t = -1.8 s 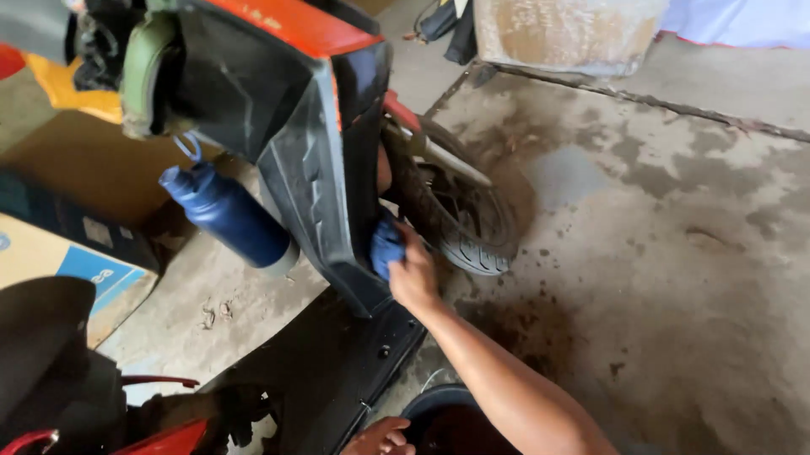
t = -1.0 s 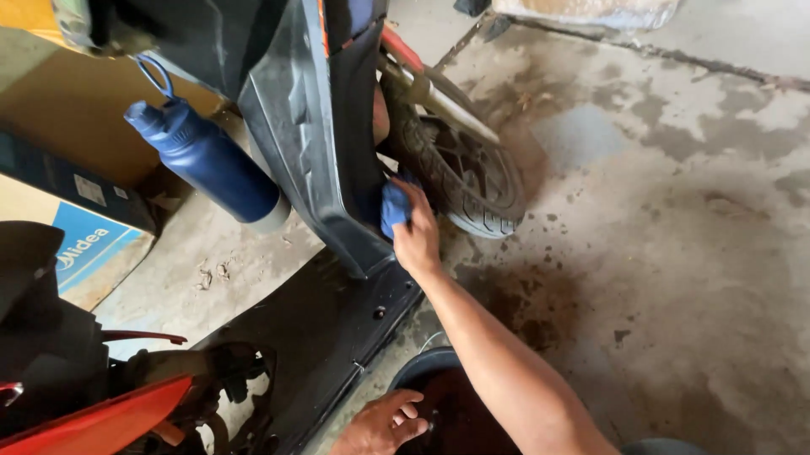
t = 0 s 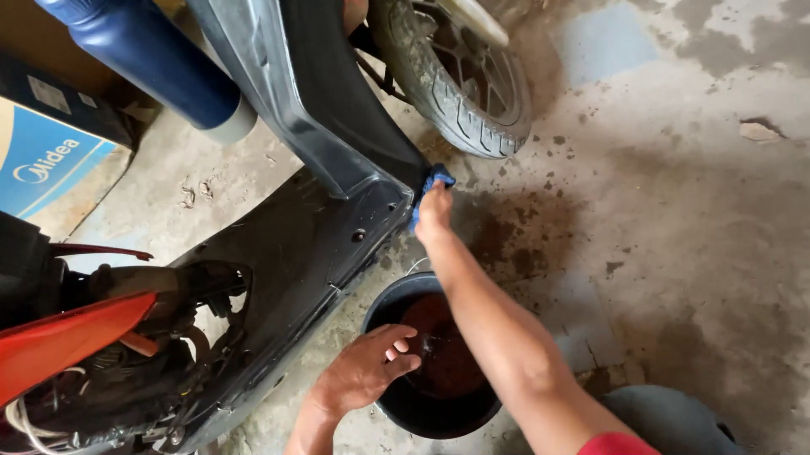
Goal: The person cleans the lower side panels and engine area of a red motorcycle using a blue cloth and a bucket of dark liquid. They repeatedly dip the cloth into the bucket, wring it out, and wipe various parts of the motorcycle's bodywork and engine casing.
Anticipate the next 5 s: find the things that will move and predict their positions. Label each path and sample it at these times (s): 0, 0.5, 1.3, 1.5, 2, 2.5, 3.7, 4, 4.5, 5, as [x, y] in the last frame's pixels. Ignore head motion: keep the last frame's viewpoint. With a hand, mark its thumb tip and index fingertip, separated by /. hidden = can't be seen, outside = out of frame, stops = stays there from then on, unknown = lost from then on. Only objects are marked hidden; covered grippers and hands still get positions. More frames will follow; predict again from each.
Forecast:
blue cloth: [432, 190] [380, 236] [401, 237] [429, 193] [431, 189] [416, 216] [415, 212] [413, 215] [382, 242] [366, 272]
left hand: [419, 353]/[416, 334] [380, 341]/[383, 336] [335, 341]/[345, 327] [338, 346]/[347, 333] [367, 353]/[372, 336] [393, 345]/[396, 327] [403, 357]/[404, 338] [389, 371]/[390, 351] [379, 370]/[388, 341] [334, 364]/[342, 336]
right hand: [442, 180]/[432, 185] [383, 234]/[412, 217] [423, 210]/[403, 210] [438, 184]/[426, 194] [444, 180]/[427, 182] [433, 198]/[415, 202] [423, 201]/[418, 198] [427, 197]/[422, 190] [381, 251]/[407, 224] [380, 244]/[374, 245]

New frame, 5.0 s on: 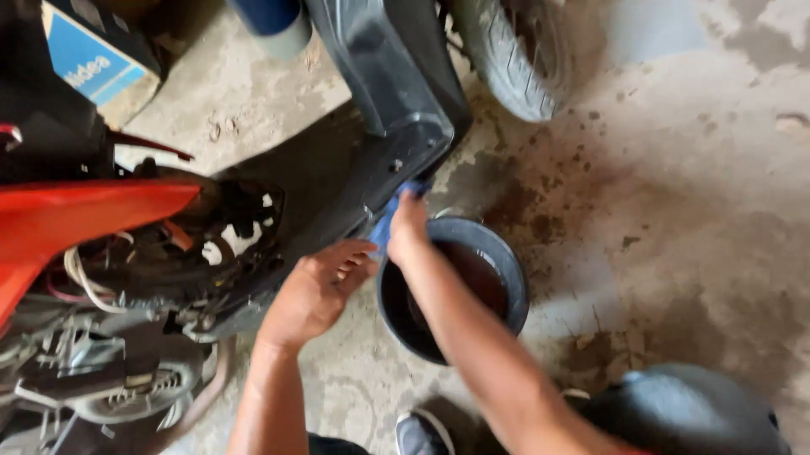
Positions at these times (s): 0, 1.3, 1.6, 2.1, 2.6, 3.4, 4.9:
blue cloth: [390, 220] [423, 197] [428, 191] [402, 206] [433, 223] [473, 175] [391, 234]
dark plastic bucket: [452, 291] [452, 291] [452, 291] [452, 291] [452, 291] [453, 291] [597, 222]
left hand: [372, 269]/[380, 248] [368, 273]/[373, 262] [368, 274]/[373, 263] [385, 263]/[390, 249] [388, 237]/[400, 217] [407, 321]/[391, 306] [383, 358]/[369, 373]
right hand: [408, 194]/[400, 196] [451, 163]/[433, 165] [445, 169]/[434, 168] [409, 199]/[417, 193] [457, 204]/[439, 201] [507, 153]/[480, 148] [399, 220]/[405, 219]

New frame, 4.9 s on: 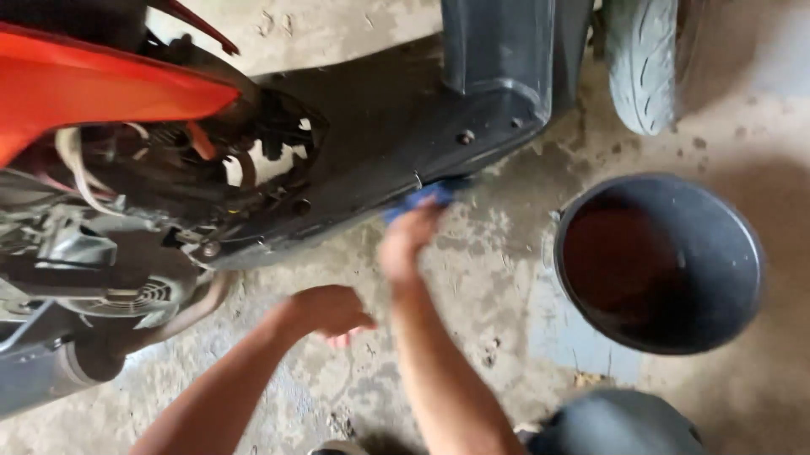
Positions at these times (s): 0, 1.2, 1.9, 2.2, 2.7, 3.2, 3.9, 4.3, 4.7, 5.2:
blue cloth: [421, 200] [364, 224] [387, 224] [331, 259] [349, 236] [355, 239] [329, 258] [316, 261] [328, 258] [372, 237]
left hand: [374, 328]/[355, 336] [328, 420]/[335, 396] [307, 436]/[335, 408] [318, 426]/[332, 417] [310, 403]/[328, 402] [323, 386]/[332, 373] [307, 382]/[324, 382] [304, 389]/[322, 379] [308, 375]/[326, 363] [330, 372]/[344, 361]
right hand: [437, 188]/[442, 187] [376, 210]/[394, 199] [413, 199]/[400, 191] [376, 223]/[335, 219] [374, 216]/[363, 225] [378, 214]/[364, 206] [370, 227]/[348, 214] [346, 235]/[321, 237] [360, 232]/[347, 232] [379, 218]/[392, 210]

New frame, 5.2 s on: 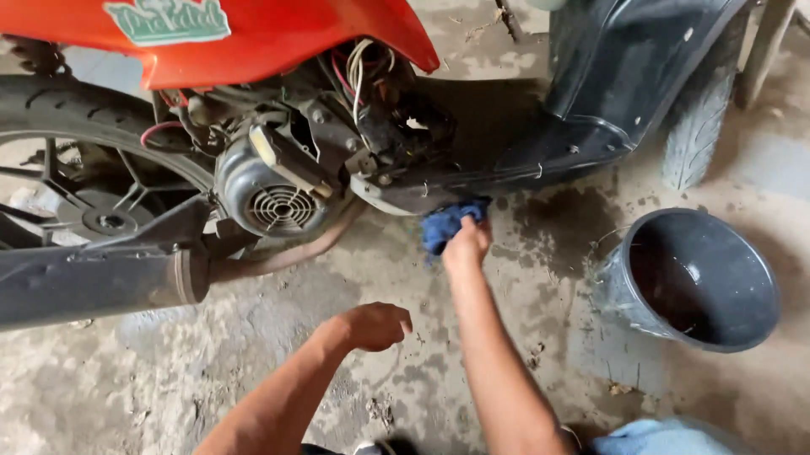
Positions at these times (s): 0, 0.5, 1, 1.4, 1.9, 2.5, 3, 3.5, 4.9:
blue cloth: [449, 224] [454, 220] [394, 233] [388, 236] [391, 238] [403, 233] [480, 190] [430, 189] [412, 231]
left hand: [392, 341]/[400, 337] [394, 344]/[392, 353] [386, 340]/[396, 339] [389, 334]/[399, 334] [387, 336]/[397, 335] [387, 329]/[396, 336] [399, 330]/[389, 338] [406, 333]/[407, 339] [403, 327]/[392, 343]
right hand: [464, 206]/[471, 203] [472, 201]/[464, 196] [424, 217]/[411, 214] [410, 212]/[396, 212] [412, 216]/[392, 219] [433, 209]/[423, 207] [469, 200]/[478, 182] [431, 208]/[433, 187] [412, 230]/[410, 224]

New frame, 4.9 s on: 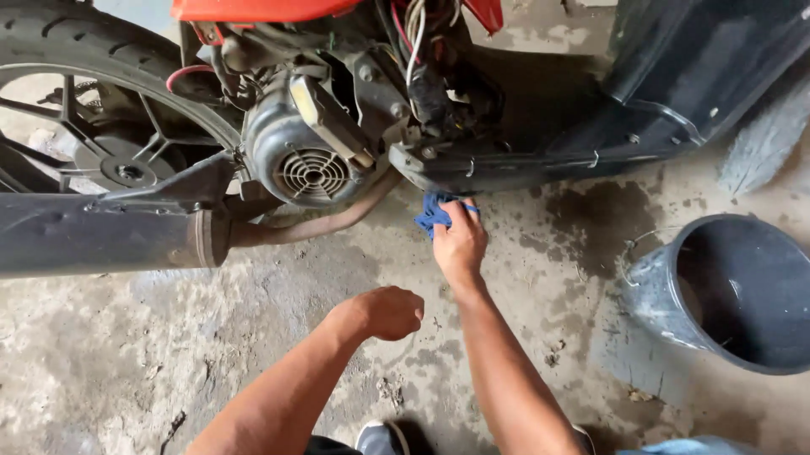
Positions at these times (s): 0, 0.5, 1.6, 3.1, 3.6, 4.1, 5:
blue cloth: [438, 212] [416, 199] [429, 214] [401, 182] [393, 167] [396, 189] [399, 173]
left hand: [419, 312]/[405, 326] [423, 311]/[414, 323] [412, 314]/[406, 317] [396, 195]/[372, 176] [399, 176]/[381, 162] [392, 193]/[375, 182] [406, 184]/[391, 151]
right hand: [437, 210]/[436, 205] [426, 197]/[421, 192] [467, 207]/[454, 199] [502, 244]/[499, 228] [458, 317]/[452, 300] [456, 318]/[456, 317] [442, 323]/[447, 321]

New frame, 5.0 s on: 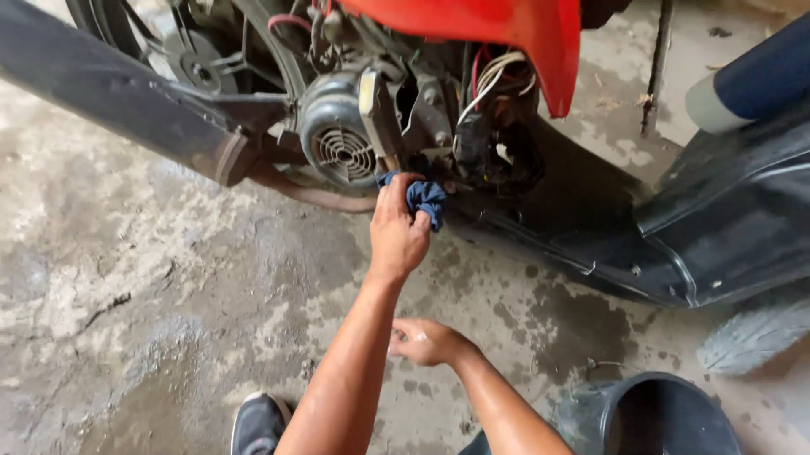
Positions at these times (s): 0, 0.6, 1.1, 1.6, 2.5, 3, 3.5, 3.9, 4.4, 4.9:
blue cloth: [420, 198] [420, 200] [430, 189] [444, 239] [439, 237] [483, 256] [465, 240] [503, 269] [731, 448] hidden
left hand: [422, 211]/[423, 177] [423, 223]/[425, 196] [438, 229]/[440, 201] [430, 250]/[428, 216] [428, 238]/[434, 225] [464, 247]/[472, 239] [448, 233]/[461, 223] [498, 259]/[499, 256] [688, 409]/[673, 381] [592, 367]/[587, 357]
right hand: [389, 344]/[394, 346] [382, 347]/[393, 346] [398, 365]/[389, 358] [419, 355]/[431, 361] [432, 341]/[436, 353] [467, 370]/[463, 352] [476, 371]/[478, 348] [492, 359]/[498, 358] outside [611, 443]/[620, 434]

